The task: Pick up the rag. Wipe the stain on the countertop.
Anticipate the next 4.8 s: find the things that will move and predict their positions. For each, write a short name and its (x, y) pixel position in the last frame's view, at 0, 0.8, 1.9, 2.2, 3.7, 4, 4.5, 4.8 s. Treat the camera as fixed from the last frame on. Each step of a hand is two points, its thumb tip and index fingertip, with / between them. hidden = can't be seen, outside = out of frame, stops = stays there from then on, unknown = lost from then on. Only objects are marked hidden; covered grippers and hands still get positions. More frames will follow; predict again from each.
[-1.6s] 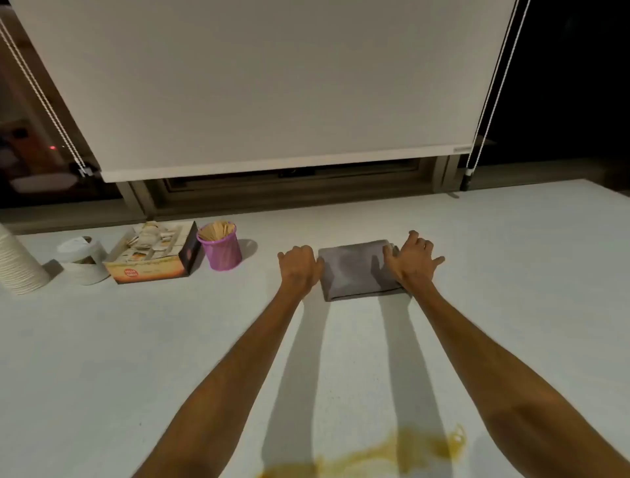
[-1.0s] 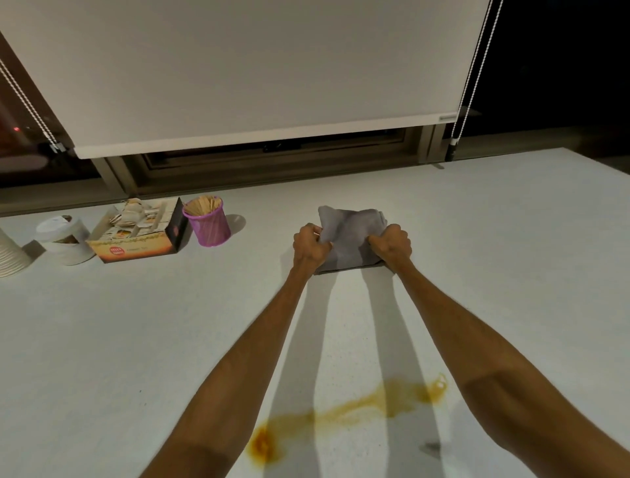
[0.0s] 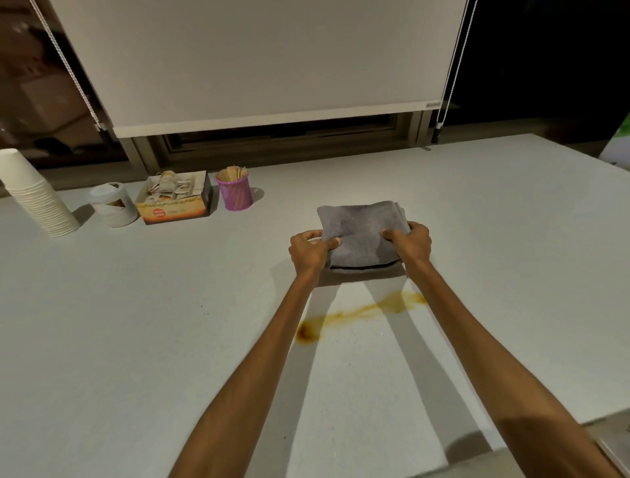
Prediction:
folded gray rag: (363, 237) (402, 287) (382, 292) (376, 283) (325, 267) (350, 357) (369, 279) (375, 324)
left hand: (342, 240)/(325, 237) (380, 280)/(361, 283) (260, 315)/(248, 295) stops
right hand: (384, 232)/(394, 230) (424, 280)/(434, 274) (339, 306)/(345, 270) (332, 288)/(339, 261) (280, 275)/(290, 250) (302, 381)/(307, 334) (316, 287)/(333, 258) (334, 337)/(344, 294)

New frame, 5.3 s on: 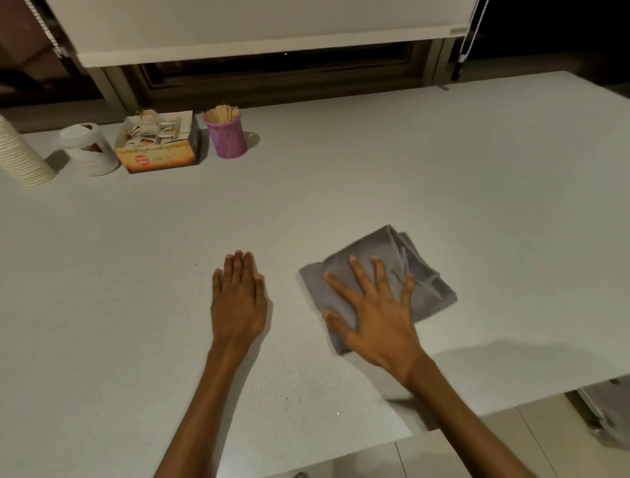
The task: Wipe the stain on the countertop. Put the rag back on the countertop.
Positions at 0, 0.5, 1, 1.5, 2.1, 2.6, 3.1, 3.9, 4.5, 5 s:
folded gray rag: (375, 288) (397, 200) (361, 296) (329, 202) (357, 317) (428, 231) (361, 310) (346, 266) (337, 265) (350, 249)
left hand: (255, 276)/(243, 253) (253, 275)/(241, 251) (252, 273)/(242, 250) (251, 274)/(240, 248) (249, 274)/(240, 248) (252, 277)/(242, 250) (254, 277)/(243, 251) (254, 276)/(244, 251) (304, 258)/(289, 277) (331, 249)/(308, 240)
right hand: (328, 311)/(332, 271) (357, 200)/(366, 179) (323, 314)/(314, 285) (291, 209)/(294, 183) (306, 341)/(309, 292) (382, 213)/(399, 198) (301, 320)/(314, 276) (293, 273)/(310, 234) (362, 251)/(401, 241) (370, 239)/(381, 236)

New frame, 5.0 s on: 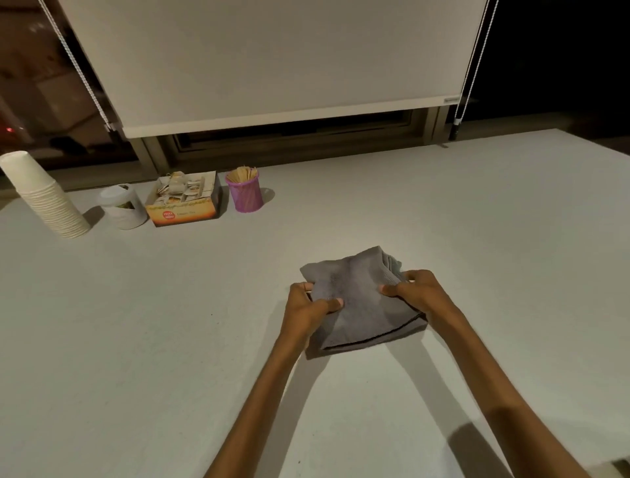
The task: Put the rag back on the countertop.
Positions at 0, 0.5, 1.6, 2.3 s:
folded gray rag: (361, 302) (381, 206) (370, 193) (368, 194)
left hand: (343, 301)/(321, 292) (355, 209)/(331, 205) (355, 193)/(345, 178) (359, 191)/(351, 185)
right hand: (380, 291)/(392, 288) (405, 201)/(417, 189) (388, 184)/(397, 172) (379, 188)/(380, 180)

